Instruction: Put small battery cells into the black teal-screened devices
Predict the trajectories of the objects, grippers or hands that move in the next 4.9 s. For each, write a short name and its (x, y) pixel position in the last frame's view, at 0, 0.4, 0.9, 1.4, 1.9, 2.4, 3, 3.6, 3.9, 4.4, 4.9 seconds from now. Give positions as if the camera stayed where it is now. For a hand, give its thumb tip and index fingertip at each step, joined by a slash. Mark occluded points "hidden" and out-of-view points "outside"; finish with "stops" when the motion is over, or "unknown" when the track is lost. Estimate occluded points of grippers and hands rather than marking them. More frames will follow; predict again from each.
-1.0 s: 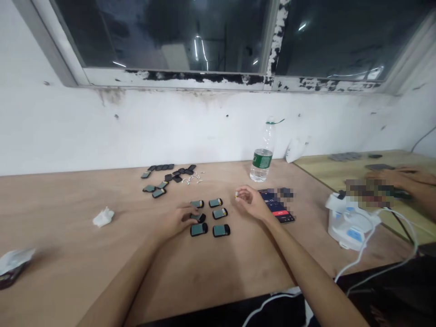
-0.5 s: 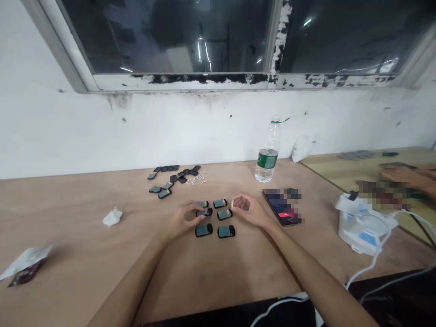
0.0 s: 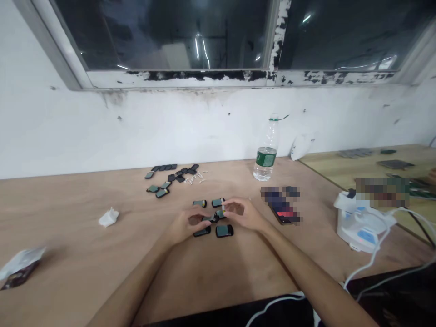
black teal-screened device: (211, 219) (211, 220) (212, 216) (213, 213) (203, 214) stops
black teal-screened device: (202, 232) (202, 232) (202, 232) (202, 232) (202, 232) (202, 232) (204, 229) (207, 226) (210, 221) stops
small battery cell: (223, 207) (220, 214) (217, 216) (217, 213) (206, 214) stops
small battery cell: hidden (248, 201) (248, 201) (248, 201) (249, 200) (245, 202) (240, 201) (234, 199) (225, 208) (216, 218) (217, 218)
left hand: (210, 221)/(211, 218) (212, 223)/(212, 219) (212, 221)/(213, 218) (211, 219)/(210, 215) (204, 216)/(203, 215) (203, 217)/(202, 215) (202, 233)/(199, 231) (203, 233)/(206, 230) (206, 227)/(209, 225) (207, 225)/(210, 224) (209, 225)/(211, 223)
right hand: (223, 213)/(221, 207) (220, 220)/(218, 212) (219, 217)/(216, 214) (217, 221)/(213, 216) (257, 202)/(245, 196) (246, 204)/(243, 201) (242, 205)/(237, 200) (234, 200)/(233, 196) (224, 211)/(224, 205) (215, 221)/(214, 216) (217, 225)/(215, 217)

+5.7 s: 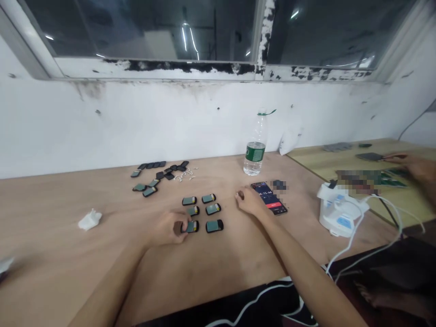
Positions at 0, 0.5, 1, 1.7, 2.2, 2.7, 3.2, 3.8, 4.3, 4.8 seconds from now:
black teal-screened device: (215, 225) (214, 225) (210, 216) (208, 215) (208, 213) (207, 214) (211, 225) (213, 227) stops
small battery cell: (237, 194) (228, 200) (214, 207) (212, 209) (211, 212) (211, 213) (216, 223) (218, 227) (220, 225) (220, 224)
right hand: (238, 195)/(237, 196) (229, 201)/(227, 199) (213, 209)/(215, 207) (210, 208)/(211, 207) (208, 221)/(208, 210) (209, 220)/(213, 216) (217, 234)/(214, 221) (219, 207)/(220, 208) (214, 237)/(210, 226) (224, 207)/(219, 208)

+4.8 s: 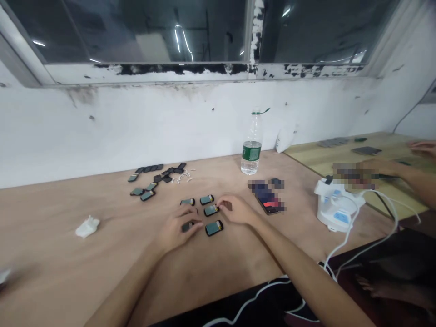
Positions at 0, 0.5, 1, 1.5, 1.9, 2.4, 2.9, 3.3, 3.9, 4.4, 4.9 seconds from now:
black teal-screened device: (214, 228) (214, 228) (207, 220) (207, 219) (207, 219) (212, 229) stops
small battery cell: (219, 225) (219, 225) (211, 219) (211, 217) (211, 211) (225, 201) (232, 198) hidden hidden hidden hidden
left hand: (200, 221)/(201, 221) (215, 238)/(212, 226) (203, 226)/(204, 224) (203, 224)/(205, 222) (204, 225)/(205, 223) (210, 234)/(210, 232) (215, 216)/(215, 213) (211, 214)/(212, 212) stops
right hand: (222, 208)/(217, 209) (225, 208)/(225, 209) (213, 227)/(214, 219) (209, 227)/(211, 215) (210, 227)/(214, 216) (225, 200)/(226, 202) (232, 193)/(232, 199) (234, 200)/(232, 200) (232, 193)/(229, 195) (218, 215)/(218, 207) (219, 207)/(220, 206)

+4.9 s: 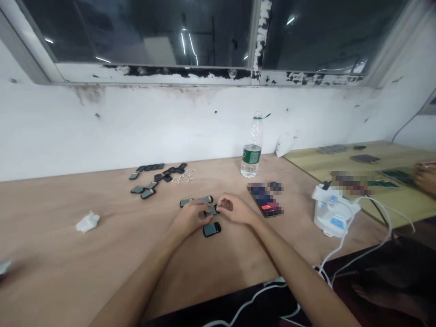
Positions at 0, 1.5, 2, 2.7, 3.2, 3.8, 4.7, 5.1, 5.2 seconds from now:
black teal-screened device: (206, 200) (205, 202) (211, 202) (212, 204) (211, 203) (208, 198) (213, 206) stops
left hand: (210, 215)/(211, 213) (202, 206)/(203, 206) (207, 207)/(208, 206) (209, 209)/(212, 208) (208, 208)/(210, 207) (205, 203)/(206, 198) (208, 212)/(209, 194) (208, 212)/(206, 192) (209, 212)/(206, 192)
right hand: (218, 207)/(220, 207) (236, 200)/(232, 200) (223, 202)/(221, 198) (215, 211)/(217, 203) (218, 203)/(220, 203) (231, 199)/(229, 202) (215, 211)/(209, 202) stops

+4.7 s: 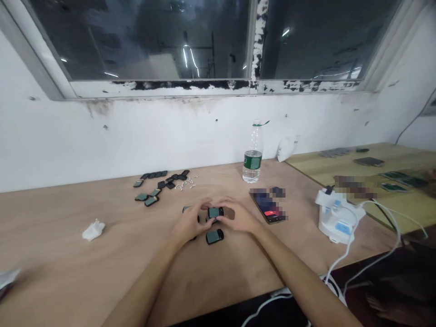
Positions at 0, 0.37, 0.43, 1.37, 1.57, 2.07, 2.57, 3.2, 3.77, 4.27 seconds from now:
left hand: (210, 219)/(211, 200) (211, 218)/(208, 198) (211, 218)/(208, 198) (212, 215)/(209, 204) (212, 214)/(210, 203) (213, 214)/(211, 201) (214, 215)/(211, 201) (213, 210)/(210, 203) (215, 214)/(211, 204) unknown

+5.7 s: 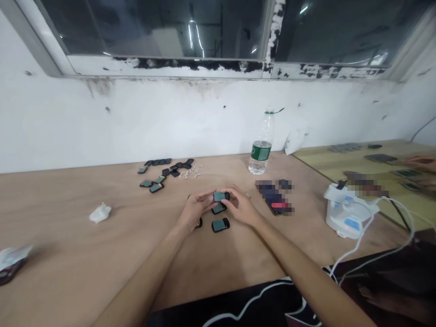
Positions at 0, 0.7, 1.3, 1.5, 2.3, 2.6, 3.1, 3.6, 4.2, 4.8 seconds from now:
left hand: (216, 196)/(216, 191) (220, 201)/(217, 194) (220, 201)/(217, 194) (219, 201)/(217, 195) (219, 199)/(216, 193) (219, 199)/(216, 193) (220, 207)/(219, 205) (217, 198)/(215, 199) (197, 194)/(195, 196) (195, 198)/(193, 197)
right hand: (223, 200)/(220, 193) (222, 203)/(217, 195) (225, 203)/(219, 196) (225, 203)/(219, 195) (222, 205)/(218, 196) (222, 205)/(219, 201) (224, 201)/(220, 196) (234, 191)/(227, 189) (237, 189)/(230, 190) (232, 194)/(227, 196)

